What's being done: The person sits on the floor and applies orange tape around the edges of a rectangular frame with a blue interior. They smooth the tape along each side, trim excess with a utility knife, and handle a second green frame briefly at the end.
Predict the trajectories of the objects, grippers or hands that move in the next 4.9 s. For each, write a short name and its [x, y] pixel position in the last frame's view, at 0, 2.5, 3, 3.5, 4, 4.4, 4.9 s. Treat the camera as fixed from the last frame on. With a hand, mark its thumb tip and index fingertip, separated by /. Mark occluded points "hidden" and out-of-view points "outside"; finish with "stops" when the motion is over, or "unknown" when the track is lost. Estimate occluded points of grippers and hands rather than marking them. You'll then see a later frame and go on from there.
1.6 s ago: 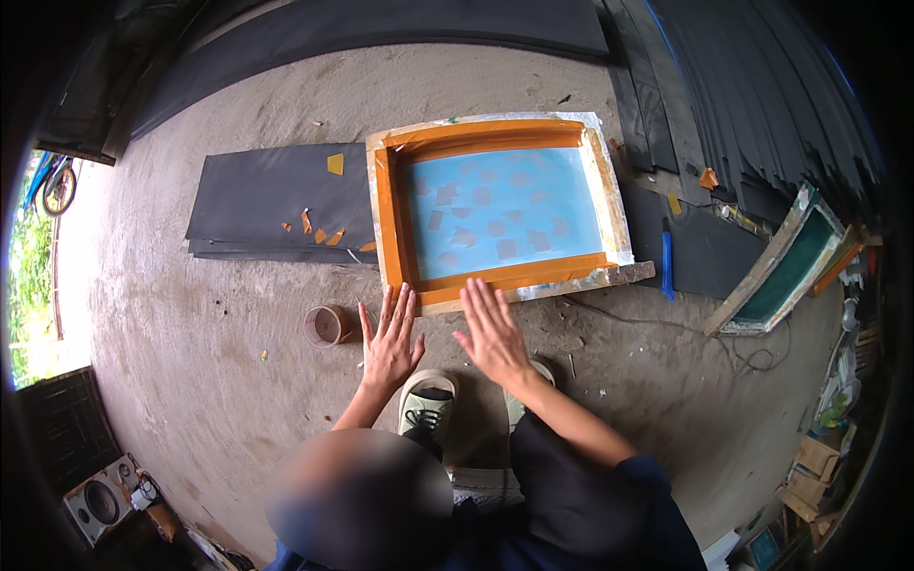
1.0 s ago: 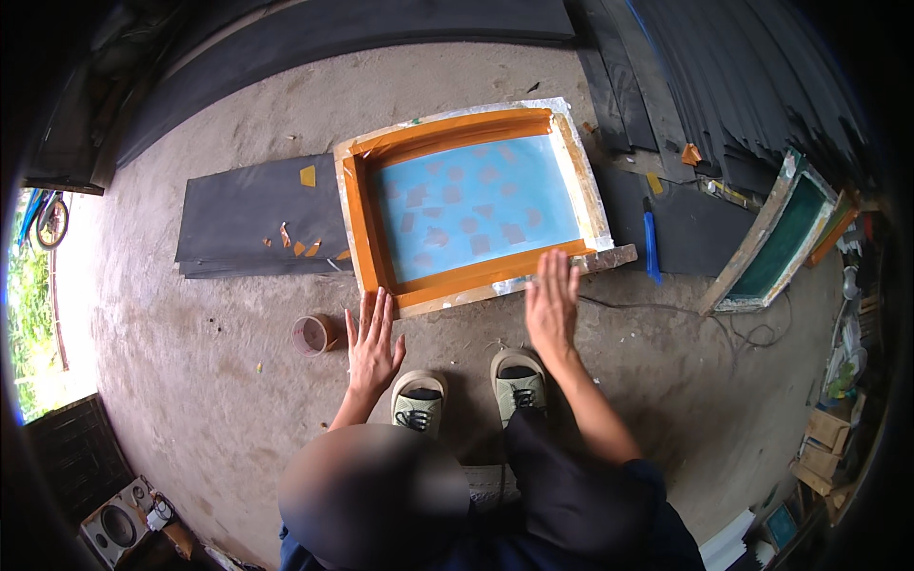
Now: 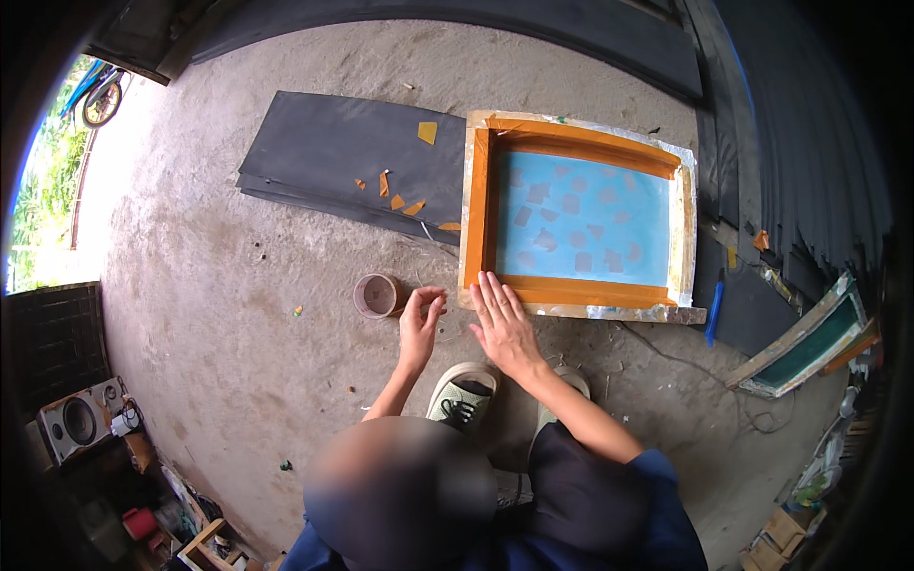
wooden frame with blue screen: [580, 217] [580, 217] [580, 217] [584, 217] [587, 219] [576, 222] [633, 171]
left hand: [442, 297]/[443, 289] [506, 324]/[510, 275] [571, 309]/[577, 290] [654, 309]/[659, 304] [640, 303]/[662, 295] [567, 249]/[587, 221] [488, 222]/[450, 210]
right hand: [475, 323]/[479, 281] [514, 318]/[513, 276] [658, 319]/[658, 295] [687, 307]/[688, 292] [686, 306]/[688, 294] [664, 261]/[686, 251] [738, 226]/[767, 219]

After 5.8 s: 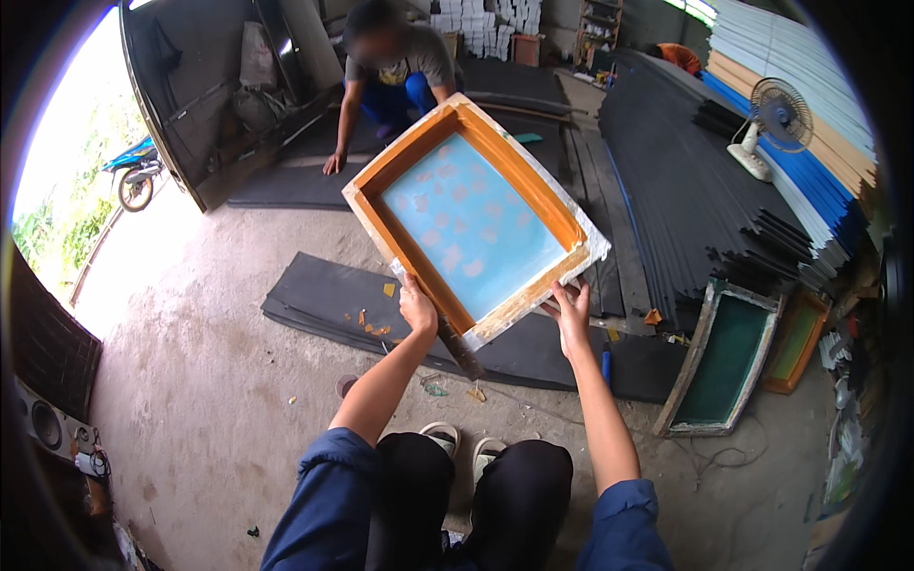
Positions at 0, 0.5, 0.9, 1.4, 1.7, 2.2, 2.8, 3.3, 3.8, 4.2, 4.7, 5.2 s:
wooden frame with blue screen: [471, 226] [472, 325] stops
roll of orange tape: [347, 385] [347, 385] [347, 385] [347, 385] [354, 391] [364, 309] [460, 344] [359, 371] [364, 372] [367, 373] [375, 378] [386, 394]
left hand: [405, 270]/[418, 283] [411, 327]/[412, 345] [425, 334]/[405, 329] [357, 406]/[350, 390] [356, 410]/[355, 401] [361, 337]/[357, 329] [466, 344]/[457, 338] [383, 365]/[357, 368] [386, 366]/[361, 368] [390, 367]/[365, 372] [396, 369]/[373, 374] [403, 384]/[382, 390]
right hand: [555, 282]/[573, 272] [508, 388]/[513, 390] [505, 386]/[515, 403] [417, 387]/[423, 381] [393, 391]/[396, 388] [388, 324]/[393, 313] [505, 331]/[509, 334] [529, 386]/[531, 392] [528, 381]/[534, 389] [530, 380]/[537, 387] [533, 378]/[542, 392] [535, 383]/[560, 393]

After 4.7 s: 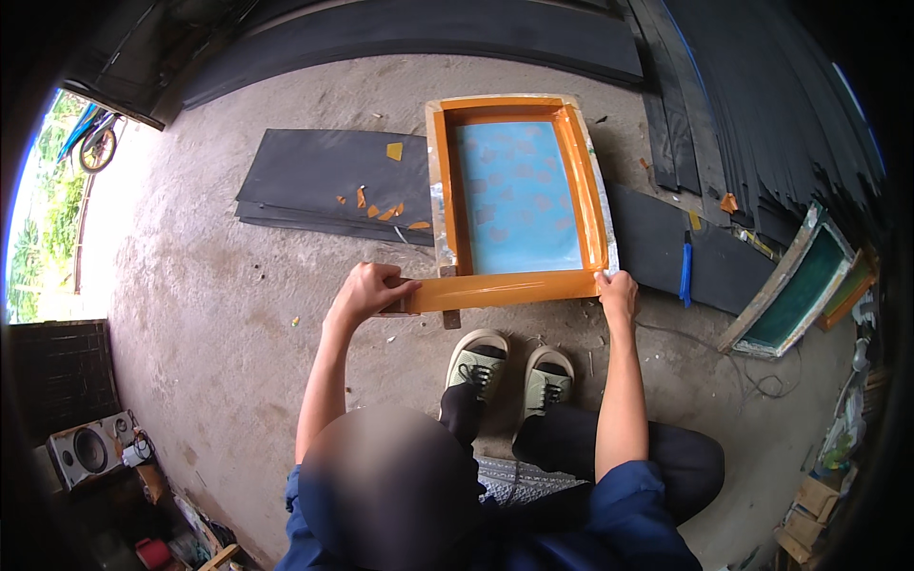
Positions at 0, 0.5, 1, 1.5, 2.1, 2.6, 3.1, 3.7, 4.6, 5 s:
roll of orange tape: [390, 295] [406, 305] [434, 291] [425, 307] [408, 292] [436, 296] [437, 297] [426, 301] [353, 301] [349, 299]
blue utility knife: [685, 270] [685, 270] [685, 270] [681, 260] [572, 255] [468, 329] [469, 333] [509, 316] [407, 287] [415, 309]
left hand: [417, 281]/[386, 290] [428, 291]/[401, 300] [455, 275]/[431, 262] [490, 264]/[477, 255] [424, 276]/[411, 265] [455, 283]/[437, 279] [458, 281]/[442, 279] [433, 297]/[419, 293] [360, 320]/[358, 314] [348, 315]/[343, 309]
right hand: [595, 270]/[604, 287] [596, 274]/[623, 288] [609, 277]/[619, 287] [661, 272]/[680, 260] [557, 222]/[552, 241] [459, 308]/[472, 307] [462, 314]/[474, 313] [501, 297]/[511, 302] [415, 303]/[419, 289] [413, 301]/[403, 279]

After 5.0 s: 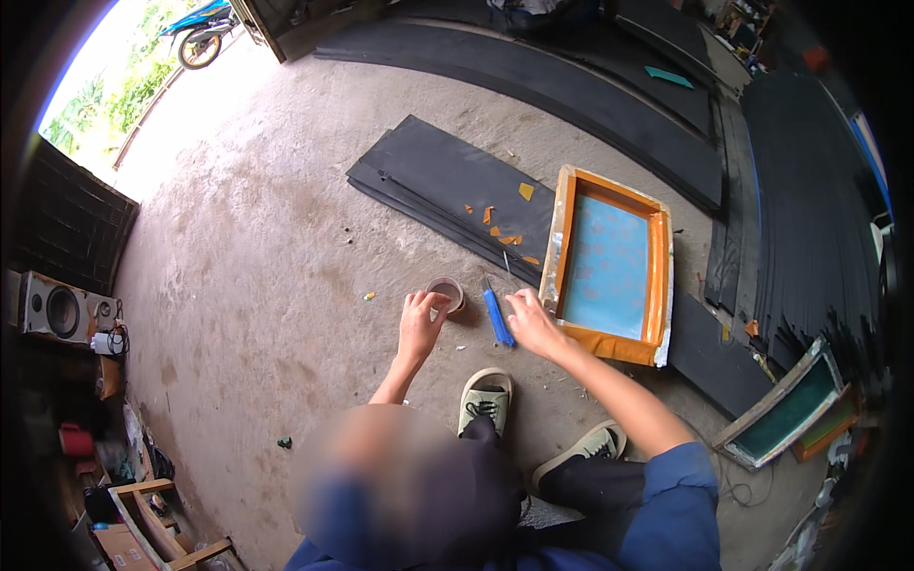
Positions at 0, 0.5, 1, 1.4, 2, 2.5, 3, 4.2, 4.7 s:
cut strip of orange tape: [607, 345] [607, 345] [598, 348] [607, 343] [647, 318] [637, 319] [623, 318] [598, 336] [597, 337]
left hand: [448, 306]/[446, 299] [538, 305]/[537, 294] [551, 326]/[549, 315] [553, 336]/[548, 325] [591, 297]/[572, 296] [580, 294]/[570, 289] [567, 290]/[556, 289] [547, 318]/[546, 311] [543, 320]/[543, 314]
right hand: [510, 318]/[507, 296] [669, 344]/[669, 331] [645, 352]/[650, 346] [656, 357]/[662, 353] [705, 335]/[707, 333] [693, 329]/[694, 326] [679, 324]/[679, 322] [648, 340]/[647, 340] [649, 339]/[647, 341]

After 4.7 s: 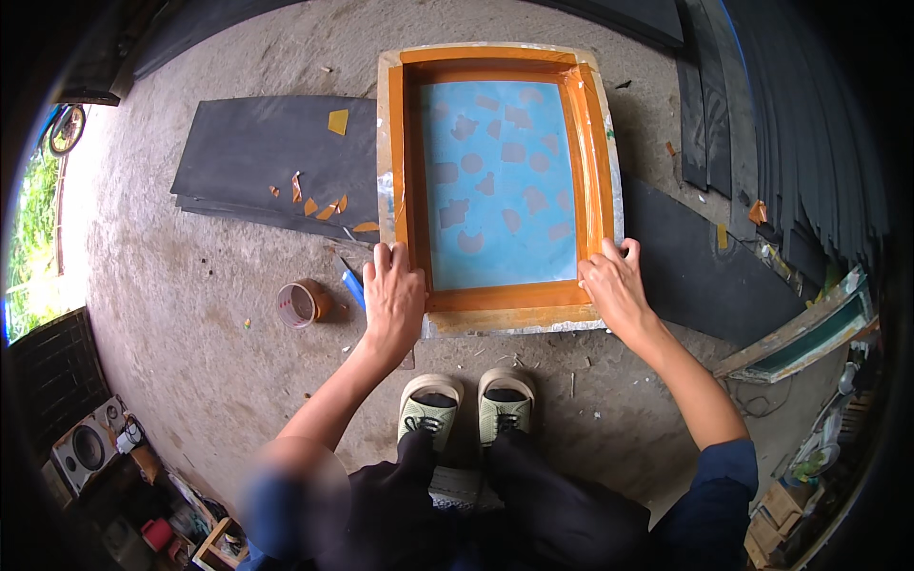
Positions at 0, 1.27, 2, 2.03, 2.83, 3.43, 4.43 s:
left hand: [420, 295]/[415, 290] [416, 290]/[412, 283] [417, 286]/[409, 268] [418, 286]/[410, 266] [538, 299]/[572, 303] [547, 311]/[583, 303] [552, 295]/[581, 279]
right hand: [593, 276]/[590, 279] [596, 279]/[589, 278] [594, 271]/[588, 254] [595, 272]/[588, 255] [604, 308]/[620, 279] [598, 303]/[620, 274] [594, 305]/[619, 274]

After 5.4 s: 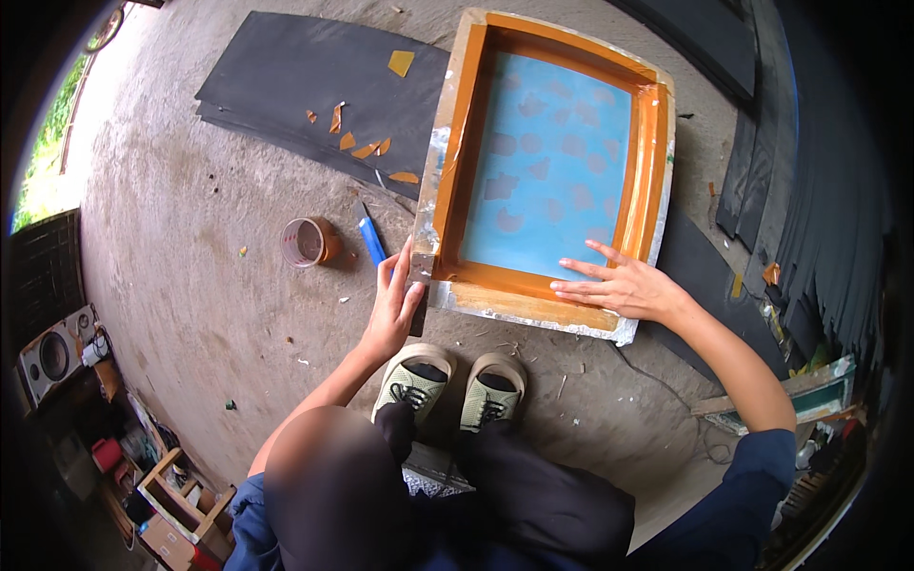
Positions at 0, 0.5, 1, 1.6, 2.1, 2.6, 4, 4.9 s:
left hand: [421, 287]/[407, 240] [430, 291]/[414, 242] [427, 292]/[411, 243] [431, 287]/[411, 241] [429, 287]/[410, 240] [422, 283]/[410, 239] [547, 333]/[590, 303] [564, 301]/[599, 303]
right hand: [597, 291]/[557, 293] [511, 278]/[474, 280] [528, 290]/[513, 272] [446, 287]/[455, 289] [481, 290]/[485, 286] [532, 290]/[535, 295] [624, 315]/[642, 285] [622, 310]/[644, 281]

